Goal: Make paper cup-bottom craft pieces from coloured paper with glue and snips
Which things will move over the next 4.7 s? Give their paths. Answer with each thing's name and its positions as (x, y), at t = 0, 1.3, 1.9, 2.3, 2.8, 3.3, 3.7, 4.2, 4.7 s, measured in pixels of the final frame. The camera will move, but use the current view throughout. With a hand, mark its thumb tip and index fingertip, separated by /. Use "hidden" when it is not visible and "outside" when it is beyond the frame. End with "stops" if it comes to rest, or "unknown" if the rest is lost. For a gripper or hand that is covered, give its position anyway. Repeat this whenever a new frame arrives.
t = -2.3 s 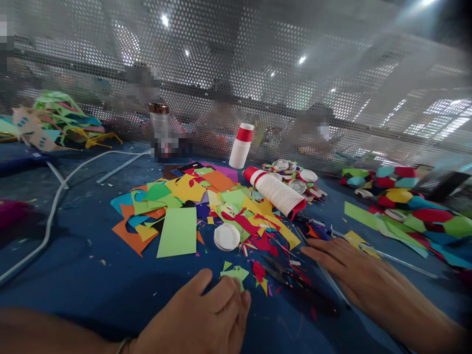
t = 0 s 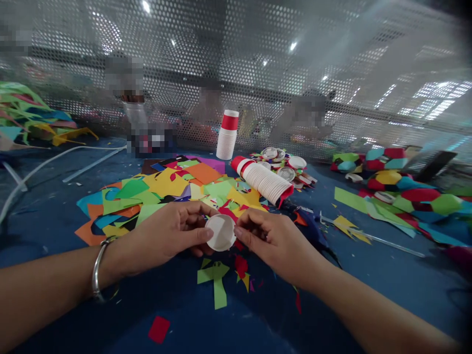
light green paper rectangle: (150, 212) (150, 212) (151, 250) (143, 268) (164, 202) (173, 179) (167, 191) (166, 197) (166, 197)
dark thread snips: (265, 269) (265, 269) (265, 269) (265, 269) (265, 269) (265, 269) (265, 269) (265, 269) (267, 256)
right hand: (235, 230)/(238, 238) (253, 213)/(257, 221) (252, 215)/(256, 223) (249, 216)/(254, 224) (250, 217)/(253, 226) (248, 219)/(252, 227) (247, 219)/(253, 229) (253, 226)/(263, 236) (268, 260)/(275, 263)

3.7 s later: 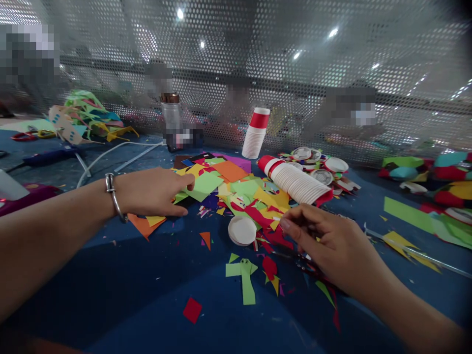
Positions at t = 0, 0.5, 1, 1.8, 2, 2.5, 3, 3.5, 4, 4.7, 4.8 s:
dark thread snips: (305, 263) (305, 263) (303, 261) (312, 231) (309, 230) (294, 230) (275, 241) (269, 234) (265, 234) (261, 232) (261, 232)
black paper strip: (184, 202) (178, 202) (169, 202) (208, 174) (220, 189) (228, 212) (246, 231) (249, 234) (246, 250) (243, 255) (243, 255)
left hand: (187, 211)/(188, 195) (177, 202)/(173, 205) (166, 192)/(172, 191) (211, 181)/(198, 178) (218, 192)/(213, 180) (238, 213)/(235, 200) (252, 240)/(250, 204) (249, 244)/(258, 202) (248, 259)/(268, 222) (251, 267)/(272, 227) (251, 268)/(273, 227)
right hand: (279, 220)/(285, 232) (285, 229)/(295, 241) (300, 267)/(308, 272) (304, 217)/(302, 225) (300, 216)/(301, 225) (291, 211)/(295, 238) (273, 226)/(278, 251) (269, 228)/(274, 250) (265, 230)/(275, 254) (261, 235)/(273, 257) (260, 235)/(272, 257)

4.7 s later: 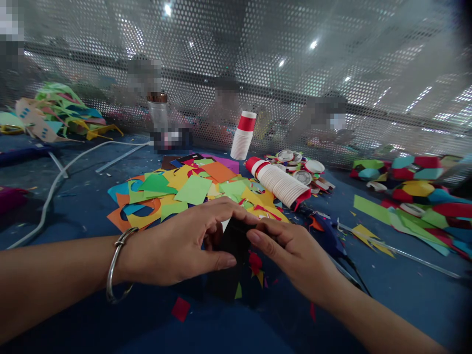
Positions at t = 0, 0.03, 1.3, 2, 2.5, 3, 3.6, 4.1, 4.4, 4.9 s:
dark thread snips: (247, 228) (247, 228) (257, 227) (246, 234) (245, 236) (246, 237) (249, 236) (267, 223) (265, 219) (267, 217)
black paper strip: (231, 251) (231, 251) (226, 228) (232, 235) (232, 238) (231, 243) (231, 245) (231, 244) stops
left hand: (238, 262)/(257, 223) (238, 263)/(258, 223) (235, 230)/(246, 192) (237, 240)/(254, 203) (236, 244)/(256, 206) (239, 251)/(258, 207) (237, 252)/(258, 209) (240, 247)/(254, 201) (245, 252)/(253, 198) (241, 223)/(249, 209)
right hand: (247, 231)/(258, 252) (247, 231)/(257, 252) (256, 222)/(268, 246) (245, 232)/(261, 256) (244, 234)/(263, 258) (243, 238)/(257, 261) (240, 241)/(256, 262) (249, 227)/(255, 239) stops

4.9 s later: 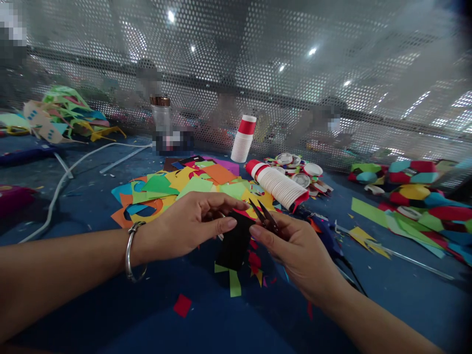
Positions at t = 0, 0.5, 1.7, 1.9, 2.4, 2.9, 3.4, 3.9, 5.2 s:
black paper strip: (235, 242) (239, 230) (241, 224) (241, 225) (242, 229) (244, 227) (244, 229) (245, 224) (234, 216)
left hand: (240, 222)/(248, 209) (238, 211)/(235, 198) (234, 206)/(232, 208) (235, 204)/(232, 206) (230, 197)/(227, 195) (242, 218)/(248, 212) (240, 220)/(251, 213) (237, 213)/(239, 213) (236, 226)/(248, 211)
right hand: (248, 227)/(252, 235) (243, 230)/(249, 239) (243, 231)/(252, 238) (242, 229)/(248, 236) (244, 228)/(252, 236) (242, 228)/(257, 232) (246, 226)/(250, 232) (253, 217)/(259, 237) (260, 211)/(259, 218)

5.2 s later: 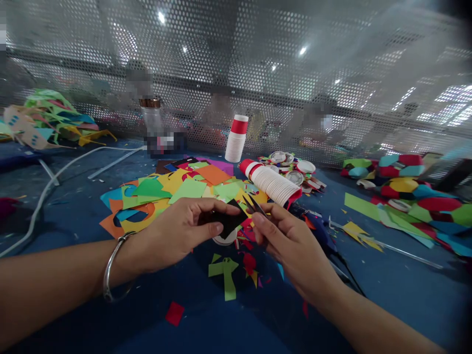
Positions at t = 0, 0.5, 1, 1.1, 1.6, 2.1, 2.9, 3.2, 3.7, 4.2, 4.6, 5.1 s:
dark thread snips: (257, 210) (249, 223) (241, 225) (240, 225) (239, 225) (239, 225) (239, 223) (257, 209) (257, 213) (255, 219) (253, 221) (255, 218)
black paper strip: (226, 218) (222, 208) (229, 221) (228, 221) (228, 222) (229, 226) (221, 222) (224, 231) (231, 227) (229, 231) (228, 224) (232, 230)
small black paper rectangle: hidden hidden hidden hidden hidden hidden (233, 201) (238, 213) hidden hidden hidden hidden
left hand: (228, 228)/(241, 212) (225, 215)/(235, 195) (229, 228)/(243, 207) (230, 228)/(244, 207) (230, 230)/(244, 210) (234, 233)/(246, 209) (230, 228)/(235, 196) (233, 237)/(241, 208) (235, 235)/(224, 208) (237, 237)/(235, 213) (238, 233)/(238, 215) (242, 240)/(241, 214)
right hand: (252, 211)/(252, 218) (243, 220)/(240, 228) (240, 225)/(239, 232) (241, 225)/(239, 232) (240, 225)/(245, 238) (239, 224)/(247, 239) (241, 224)/(241, 234) (249, 213)/(251, 223) (244, 220)/(250, 229) (238, 227)/(247, 236) (236, 238)/(240, 215) (238, 234)/(243, 223)

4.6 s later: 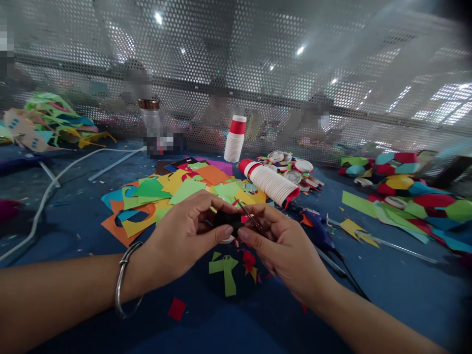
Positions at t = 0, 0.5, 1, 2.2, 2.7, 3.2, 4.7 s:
dark thread snips: (251, 218) (254, 215) (255, 212) (261, 206) (259, 213) (264, 217) (265, 221)
black paper strip: (228, 222) (232, 228) (232, 226) (182, 245) (183, 248) (183, 248) hidden
left hand: (238, 230)/(237, 213) (241, 237)/(240, 212) (239, 234)/(233, 202) (185, 232)/(185, 233) (225, 219)/(228, 221) (218, 217)/(226, 218) (226, 232)/(223, 223)
right hand: (235, 236)/(239, 213) (237, 231)/(243, 221) (239, 228)/(247, 220) (250, 213)/(253, 214) (247, 218)/(251, 218) (249, 219)/(250, 217) (250, 221)/(251, 221)

